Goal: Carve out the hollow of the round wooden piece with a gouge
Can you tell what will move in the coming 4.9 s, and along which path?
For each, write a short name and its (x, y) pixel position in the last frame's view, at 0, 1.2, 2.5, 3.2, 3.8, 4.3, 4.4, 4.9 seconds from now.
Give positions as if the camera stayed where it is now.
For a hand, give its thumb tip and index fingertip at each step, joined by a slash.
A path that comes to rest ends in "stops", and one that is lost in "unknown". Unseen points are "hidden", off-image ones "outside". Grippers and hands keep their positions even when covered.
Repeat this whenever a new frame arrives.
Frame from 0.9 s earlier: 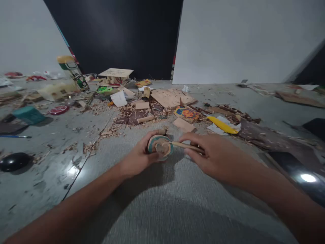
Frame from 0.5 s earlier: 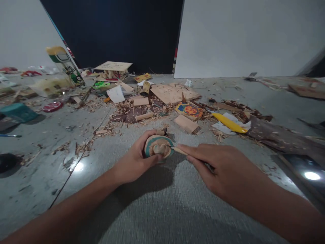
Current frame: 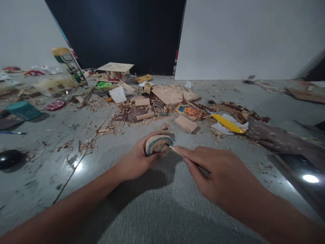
wood-handled carving gouge: (186, 158) (183, 155) (184, 156) (185, 156) (185, 159) (184, 156) (186, 158) (179, 156)
right hand: (188, 158)/(172, 148) (183, 156)/(168, 146) (184, 156)/(166, 144) (188, 156)/(168, 144) (187, 160)/(167, 150) (187, 157)/(169, 148) (188, 159)/(169, 149) (194, 167)/(169, 152)

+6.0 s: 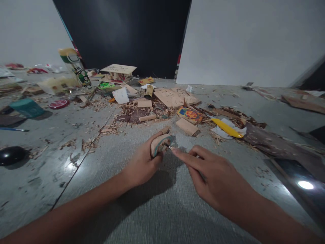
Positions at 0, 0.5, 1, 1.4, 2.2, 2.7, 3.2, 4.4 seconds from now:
wood-handled carving gouge: (183, 156) (179, 152) (182, 169) (179, 170) (186, 157) (185, 161) (185, 162) (193, 154)
left hand: (164, 153)/(168, 132) (166, 150)/(161, 130) (168, 157)/(168, 130) (166, 154)/(167, 130) (169, 153)/(167, 135) (169, 155)/(168, 133) (167, 155)/(168, 136) (167, 150)/(165, 134)
right hand: (192, 165)/(170, 150) (180, 155)/(167, 145) (190, 172)/(167, 159) (187, 173)/(164, 157) (188, 163)/(173, 149) (190, 166)/(170, 152) (189, 164)/(169, 150) (194, 156)/(181, 147)

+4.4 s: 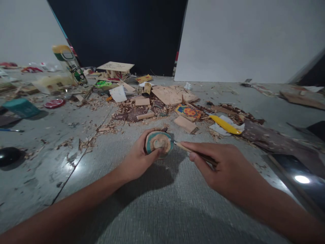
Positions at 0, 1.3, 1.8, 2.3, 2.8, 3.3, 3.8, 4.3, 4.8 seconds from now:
wood-handled carving gouge: (190, 151) (181, 158) (186, 152) (188, 152) (187, 156) (190, 162) (183, 162) (187, 161) (188, 159)
left hand: (165, 148)/(162, 132) (165, 151)/(169, 146) (164, 145)/(165, 146) (167, 148)/(164, 146) (165, 146)/(165, 147) (166, 156)/(167, 151) (168, 157)/(167, 155) (164, 155)/(165, 151) (165, 151)/(166, 150)
right hand: (192, 153)/(178, 145) (184, 159)/(169, 152) (188, 155)/(172, 141) (189, 154)/(173, 145) (195, 160)/(175, 148) (196, 164)/(174, 155) (200, 176)/(177, 156) (192, 162)/(174, 155) (197, 162)/(177, 152)

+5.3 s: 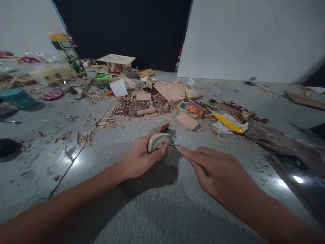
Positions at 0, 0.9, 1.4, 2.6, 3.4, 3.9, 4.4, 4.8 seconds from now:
round wooden piece with teal ring: (160, 143) (160, 144) (160, 142) (158, 138) stops
wood-handled carving gouge: (188, 157) (191, 157) (190, 158) (186, 157) (183, 157) (182, 151) (183, 156) (183, 157)
left hand: (168, 149)/(167, 150) (167, 147)/(168, 143) (168, 146)/(168, 146) (164, 142)/(166, 140) (165, 138)/(167, 142) (161, 135)/(163, 137) (158, 133)/(158, 136) (161, 133)/(165, 139)
right hand: (196, 160)/(177, 149) (194, 157)/(177, 148) (193, 158)/(177, 152) (189, 158)/(175, 150) (184, 157)/(172, 150) (182, 151)/(171, 146) (184, 157)/(171, 151) (185, 158)/(172, 150)

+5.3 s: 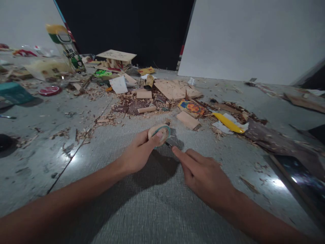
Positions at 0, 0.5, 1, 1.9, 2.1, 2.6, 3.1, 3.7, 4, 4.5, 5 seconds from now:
round wooden piece with teal ring: (159, 134) (158, 134) (159, 136) (161, 142) (161, 144) (159, 145) (160, 142) (161, 144) (161, 148) stops
wood-handled carving gouge: (179, 155) (181, 148) (189, 149) (191, 155) (191, 157) (191, 157) (196, 145) (191, 153) (194, 155) (197, 151) (192, 157)
left hand: (163, 132)/(167, 140) (159, 128)/(161, 133) (166, 141)/(166, 141) (168, 146)/(167, 145) (168, 150)/(167, 148) (166, 150)/(167, 148) (166, 145)/(165, 137) (171, 151)/(168, 150) (170, 158)/(165, 156) (167, 156)/(168, 150) (170, 155)/(166, 154)
right hand: (186, 161)/(171, 149) (184, 149)/(172, 143) (192, 148)/(178, 140) (197, 158)/(179, 148) (198, 160)/(178, 150) (197, 160)/(177, 151) (200, 148)/(186, 144) (202, 156)/(179, 145) (199, 158)/(178, 149) (200, 153)/(181, 149) (200, 159)/(178, 148)

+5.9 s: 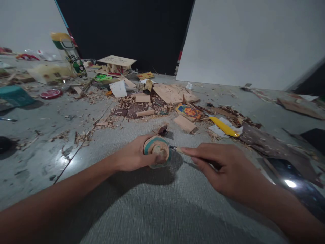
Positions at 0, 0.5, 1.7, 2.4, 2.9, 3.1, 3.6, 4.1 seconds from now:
round wooden piece with teal ring: (157, 150) (158, 150) (155, 151) (156, 150) (152, 156) (150, 159) (153, 153) (149, 157)
wood-handled carving gouge: (189, 154) (186, 160) (186, 155) (186, 160) (183, 164) (186, 161) (185, 159) (183, 165)
left hand: (166, 160)/(163, 150) (166, 158)/(162, 157) (164, 158)/(162, 153) (164, 157)/(162, 153) (154, 163)/(156, 160) (151, 166)/(156, 164) (156, 159)/(160, 156) (150, 163)/(153, 166)
right hand: (195, 157)/(177, 151) (194, 165)/(173, 153) (192, 158)/(175, 153) (192, 163)/(172, 152) (194, 167)/(173, 160) (191, 163)/(172, 161) (189, 160)/(174, 155) (198, 165)/(175, 161)

